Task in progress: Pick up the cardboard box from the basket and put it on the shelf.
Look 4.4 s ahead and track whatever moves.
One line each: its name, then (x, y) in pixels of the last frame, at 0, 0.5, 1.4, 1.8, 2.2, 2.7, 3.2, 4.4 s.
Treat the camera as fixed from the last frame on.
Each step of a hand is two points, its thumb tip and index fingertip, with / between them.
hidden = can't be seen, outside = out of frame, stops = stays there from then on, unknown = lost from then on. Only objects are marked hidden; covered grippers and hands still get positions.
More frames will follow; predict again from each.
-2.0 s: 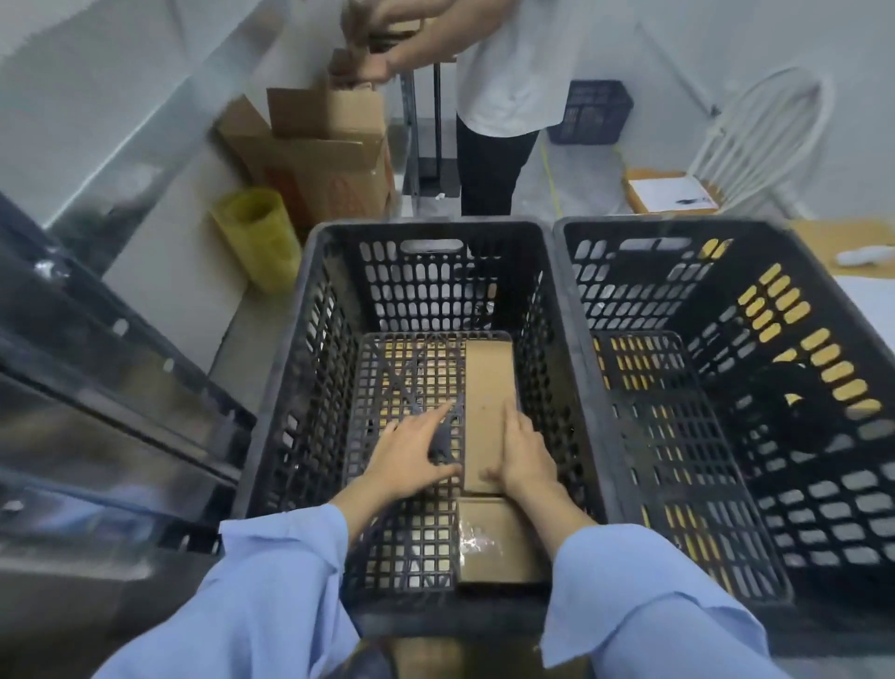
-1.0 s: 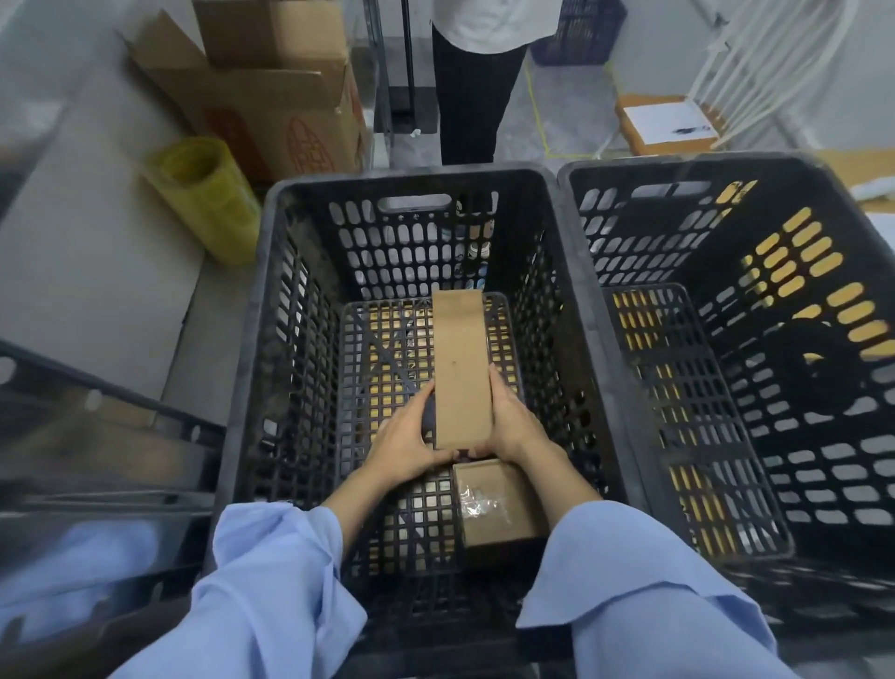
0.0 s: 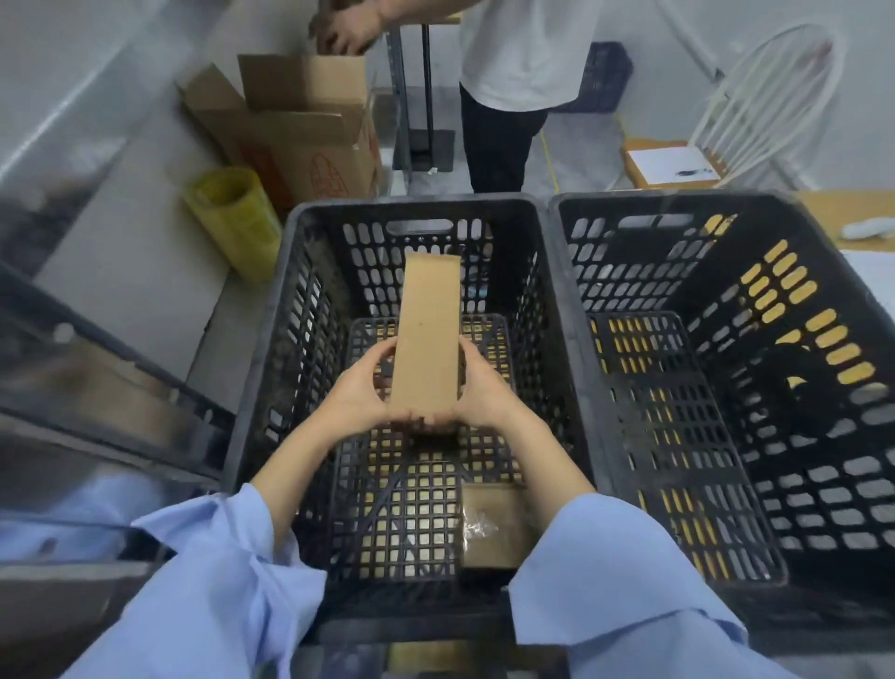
tall narrow cardboard box: (427, 340) (387, 330) outside hidden hidden hidden hidden hidden
left hand: (422, 418)/(403, 341) (432, 437)/(350, 346) outside unknown
right hand: (424, 424)/(448, 338) (406, 423)/(422, 316) outside unknown

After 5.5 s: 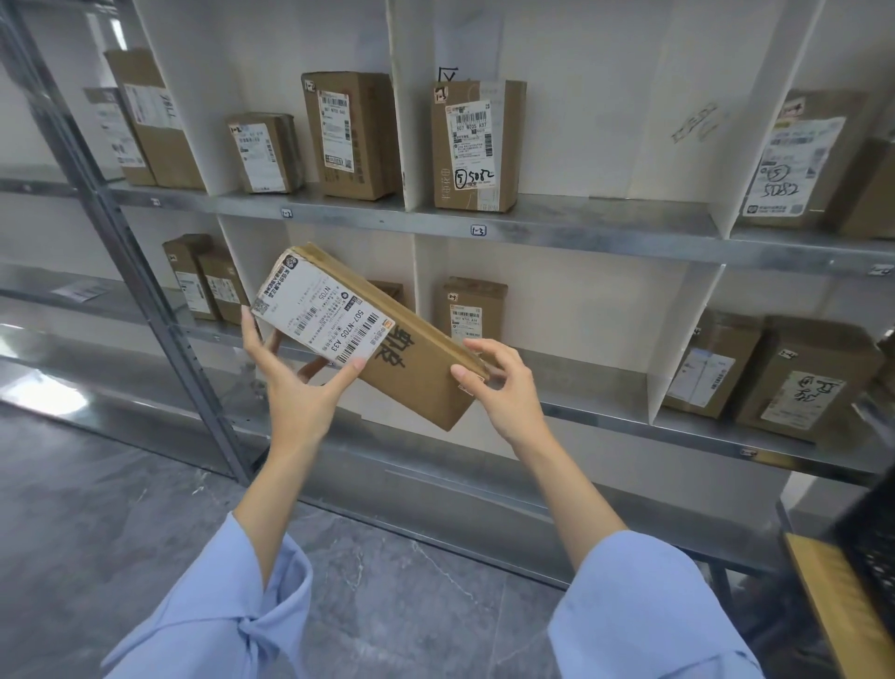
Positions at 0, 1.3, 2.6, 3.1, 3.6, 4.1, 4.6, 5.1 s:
tall narrow cardboard box: (371, 336) (413, 347) (568, 252) (642, 106) (640, 102) (629, 118) (634, 114) hidden
left hand: (361, 359)/(255, 306) (379, 423)/(337, 395) (549, 344)/(508, 315) (542, 228)/(525, 201) (542, 200)/(536, 167) (552, 215)/(543, 195) (677, 242)/(675, 210) outside
right hand: (453, 365)/(459, 344) (464, 317)/(487, 280) (552, 313)/(595, 240) (612, 185)/(672, 107) (622, 162)/(672, 103) (618, 179)/(664, 127) (721, 219)/(742, 179) outside

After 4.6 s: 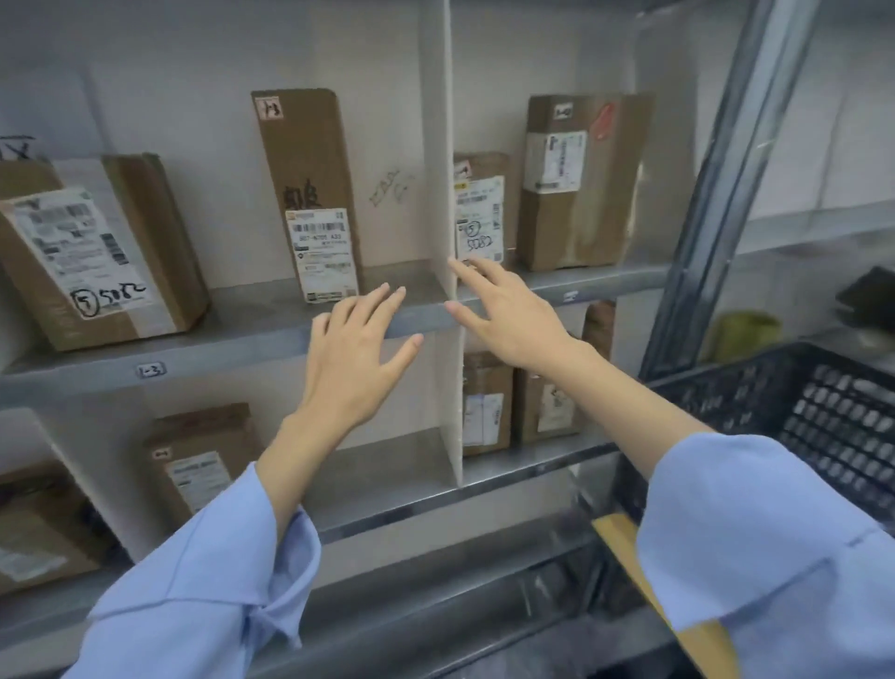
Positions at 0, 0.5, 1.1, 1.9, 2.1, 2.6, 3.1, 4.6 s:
small taped cardboard box with scribbled label: hidden hidden (799, 531) (799, 531) (795, 529) (797, 506) (839, 432) (708, 371)
left hand: (416, 336)/(401, 293) (720, 396)/(711, 348) (792, 459)/(800, 427) (754, 526)/(797, 510) (744, 529)/(792, 517) (749, 506)/(798, 499) (780, 442)/(828, 414) (717, 431)/(657, 366)
right hand: (448, 298)/(451, 250) (801, 401)/(823, 357) (802, 472)/(837, 443) (825, 542)/(829, 500) (811, 546)/(815, 526) (783, 522)/(812, 511) (832, 449)/outside (717, 437)/(748, 364)

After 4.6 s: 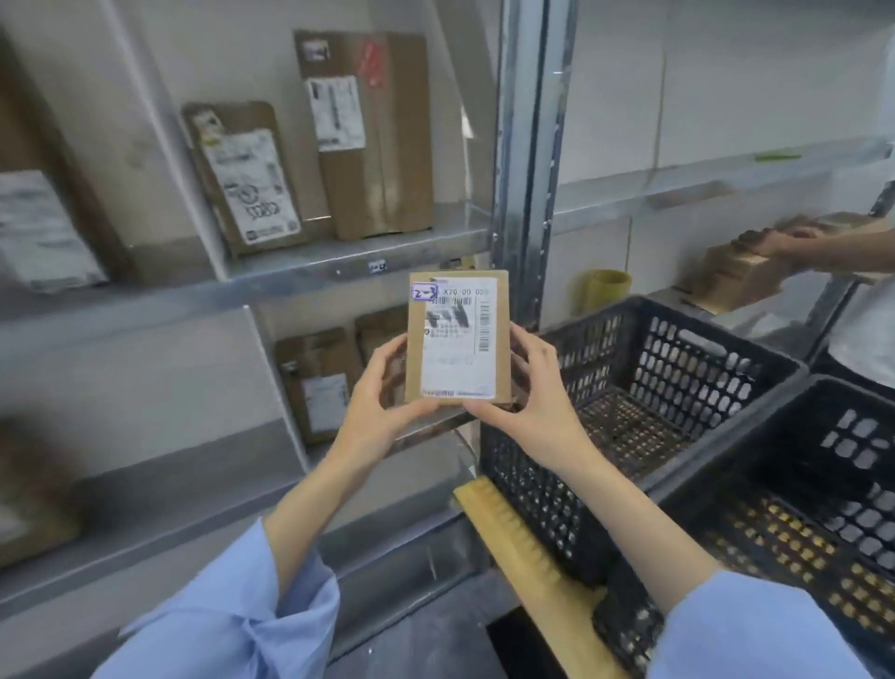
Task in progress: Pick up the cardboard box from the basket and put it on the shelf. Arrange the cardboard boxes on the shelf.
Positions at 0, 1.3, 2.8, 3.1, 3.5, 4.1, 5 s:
small taped cardboard box with scribbled label: (459, 337) outside (166, 442) stops
cardboard box with handwritten label: (380, 333) (380, 333) (380, 333) (380, 333) (380, 333) (380, 333) (395, 351)
left hand: (453, 400)/(416, 336) outside (60, 512)/(54, 486) (21, 547)/(3, 507) (35, 580)/(3, 525) (321, 426)/(294, 377) (333, 378)/(312, 346)
right hand: (465, 405)/(503, 326) (19, 545)/(63, 456) (200, 473)/(224, 437) (194, 488)/(221, 446) (227, 496)/(261, 445) (400, 389)/(417, 342) (422, 348)/(415, 314)

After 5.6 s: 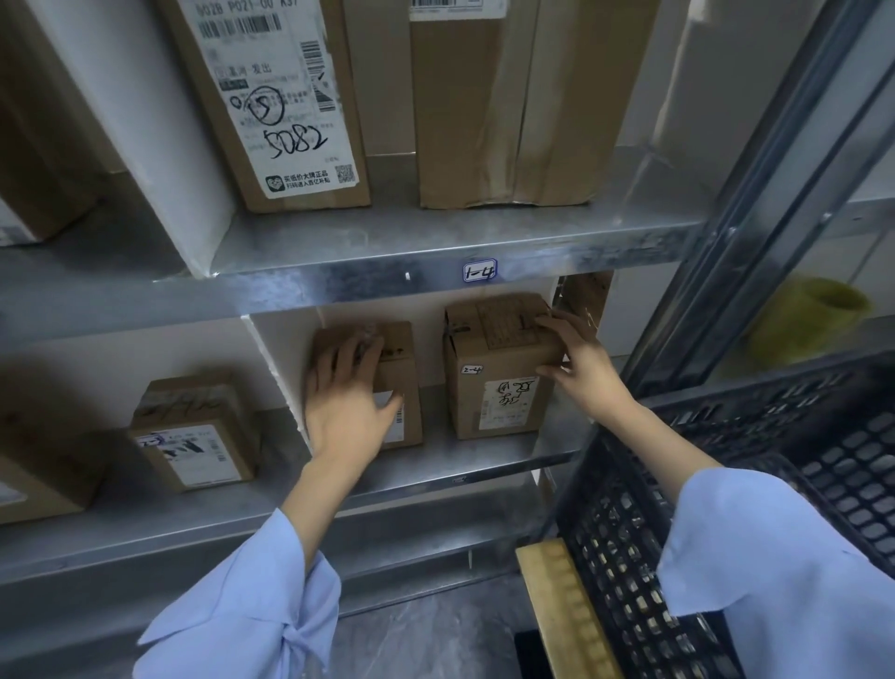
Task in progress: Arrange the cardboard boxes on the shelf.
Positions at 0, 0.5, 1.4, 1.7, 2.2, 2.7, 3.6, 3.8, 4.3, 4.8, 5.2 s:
large cardboard box with red sticker: (524, 87) (524, 87) (524, 87) (524, 87) (524, 9) (538, 11) (565, 17) (561, 17) stops
left hand: (391, 397)/(372, 349) (393, 393)/(370, 340) (384, 248)/(332, 127) (365, 139)/(290, 7) (374, 172)/(315, 45) (466, 171)/(419, 54) (419, 177)/(385, 42) (386, 170)/(355, 51) (364, 221)/(337, 132) (381, 211)/(356, 139) (237, 183)/(198, 65)
right hand: (542, 373)/(538, 322) (532, 368)/(546, 306) (590, 249)/(623, 154) (587, 173)/(663, 43) (560, 165)/(651, 26) (584, 157)/(676, 7) (598, 170)/(697, 25) (599, 177)/(695, 35) (603, 191)/(688, 54) (594, 191)/(639, 85) (397, 182)/(416, 80)

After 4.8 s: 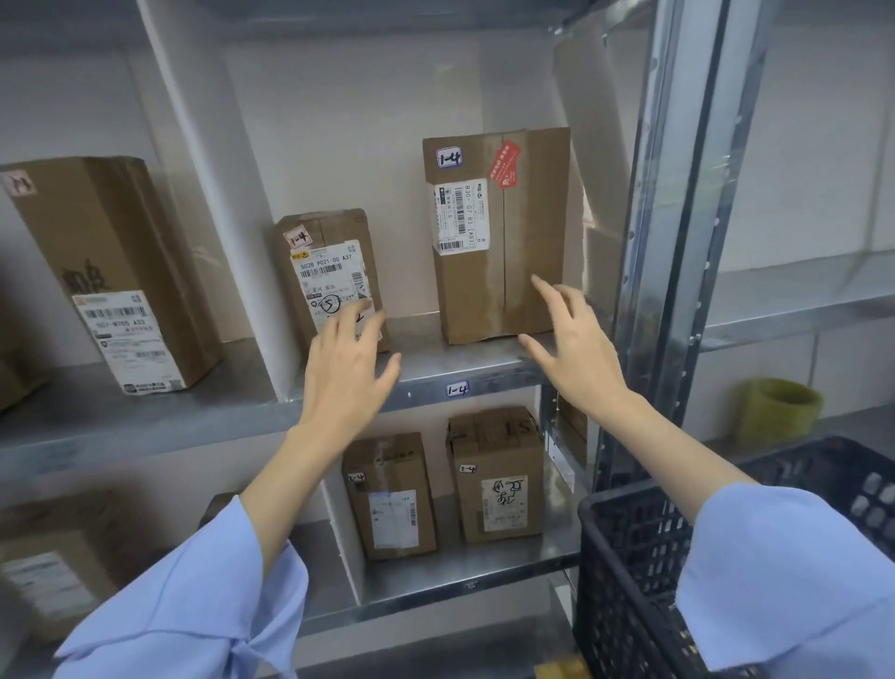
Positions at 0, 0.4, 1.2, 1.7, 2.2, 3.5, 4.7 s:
left hand: (391, 357)/(376, 317) (316, 352)/(303, 302) outside outside outside (43, 581)/(12, 536) outside
right hand: (523, 335)/(537, 277) (396, 343)/(406, 292) (104, 371)/(119, 299) (143, 379)/(153, 295) (147, 381)/(148, 298) (245, 558)/(260, 503) (38, 600)/(66, 532)

